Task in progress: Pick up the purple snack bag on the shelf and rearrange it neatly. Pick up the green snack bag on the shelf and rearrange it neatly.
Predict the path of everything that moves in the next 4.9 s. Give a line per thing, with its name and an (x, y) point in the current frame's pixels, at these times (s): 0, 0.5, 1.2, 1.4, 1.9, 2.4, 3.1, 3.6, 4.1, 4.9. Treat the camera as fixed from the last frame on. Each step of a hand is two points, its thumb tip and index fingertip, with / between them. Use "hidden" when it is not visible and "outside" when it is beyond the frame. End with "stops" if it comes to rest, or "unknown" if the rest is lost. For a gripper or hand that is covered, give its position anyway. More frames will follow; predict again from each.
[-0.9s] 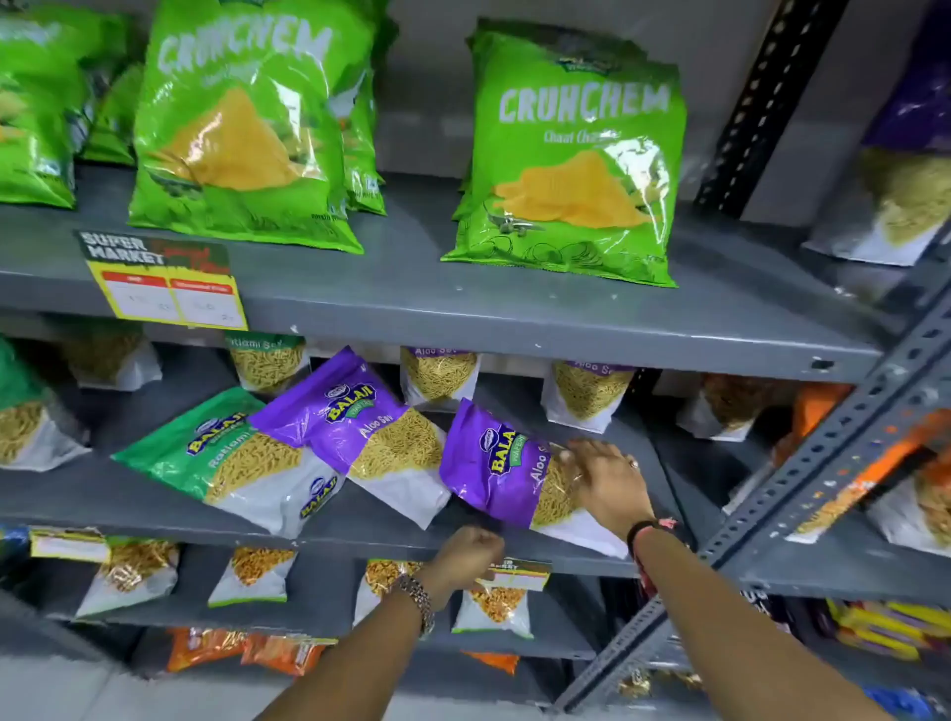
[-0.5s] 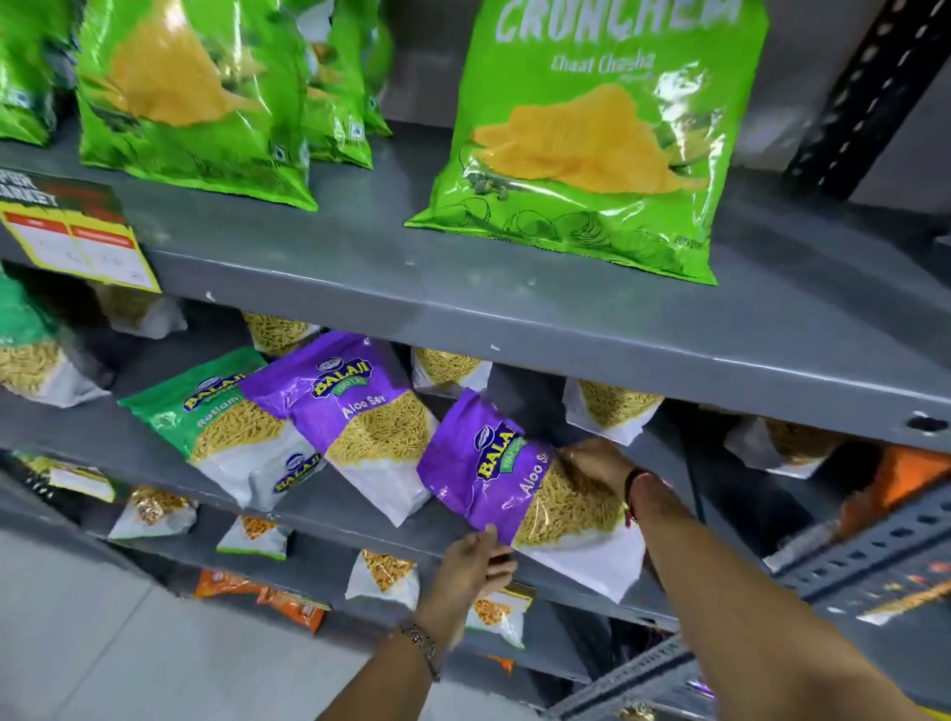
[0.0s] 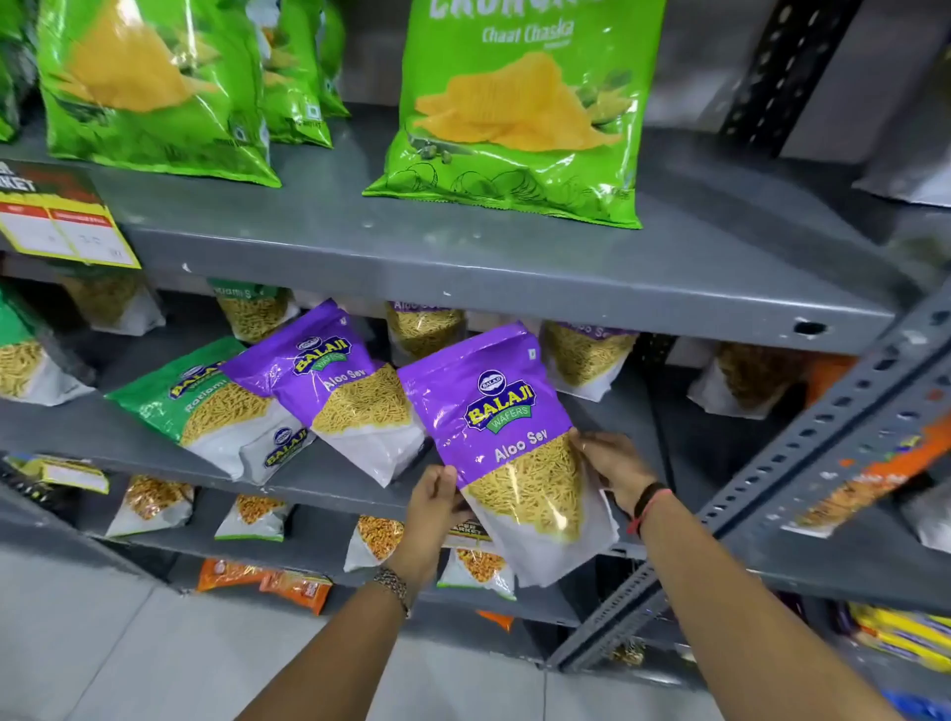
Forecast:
purple Aloo Sev bag: (508, 450) (516, 496) (570, 404) (567, 407) (575, 413) stops
purple Aloo Sev bag: (339, 389) (339, 389) (339, 389) (339, 389) (337, 394) (351, 397) (374, 444) (406, 402) (412, 376) (412, 376)
left hand: (456, 467)/(465, 480) (440, 468)/(446, 492) (503, 371)/(509, 380) (503, 378)/(509, 382) (315, 430)/(325, 430) (307, 417)/(316, 424) (302, 436)/(302, 445) (332, 383)/(330, 395) (351, 361)/(359, 366) (167, 423)/(176, 436)
right hand: (563, 437)/(563, 454) (584, 524)/(572, 527) (627, 410)/(628, 408) (620, 420)/(613, 416) (464, 463)/(453, 461) (390, 359)/(404, 373) (430, 469)/(409, 474) (468, 428)/(458, 419) (474, 412)/(459, 411) (269, 370)/(295, 373)

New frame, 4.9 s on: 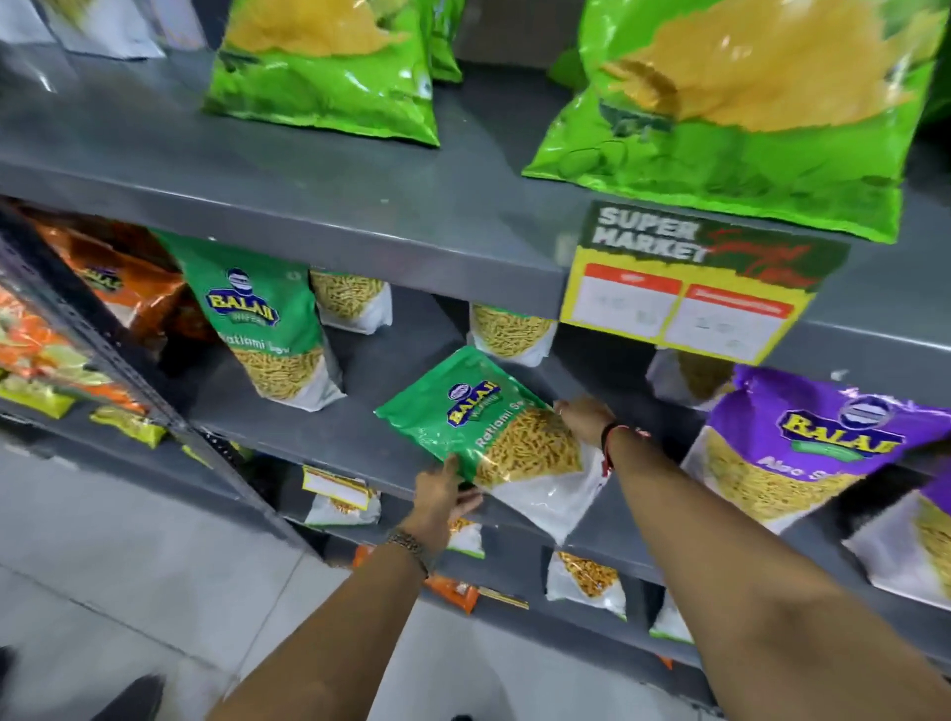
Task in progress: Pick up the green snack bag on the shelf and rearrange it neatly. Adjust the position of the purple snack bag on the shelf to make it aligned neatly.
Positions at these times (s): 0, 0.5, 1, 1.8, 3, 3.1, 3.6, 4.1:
purple Aloo Sev bag: (802, 453) (802, 453) (802, 453) (802, 453) (802, 453) (802, 453) (769, 444) (753, 437)
green Ratlami Sev bag: (502, 439) (486, 476) (512, 472) (564, 398) (488, 372) stops
left hand: (457, 454)/(457, 465) (428, 478)/(436, 500) (450, 445)/(462, 455) (506, 390)/(512, 391) (645, 457)/(660, 469) (689, 463)/(696, 478) (682, 461)/(705, 487) (701, 529)/(711, 536)
right hand: (552, 400)/(562, 400) (551, 472)/(554, 489) (588, 503)/(575, 498) (613, 437)/(605, 426) (868, 544)/(857, 535) (877, 531)/(859, 514) (834, 505)/(797, 482) (945, 587)/(935, 577)

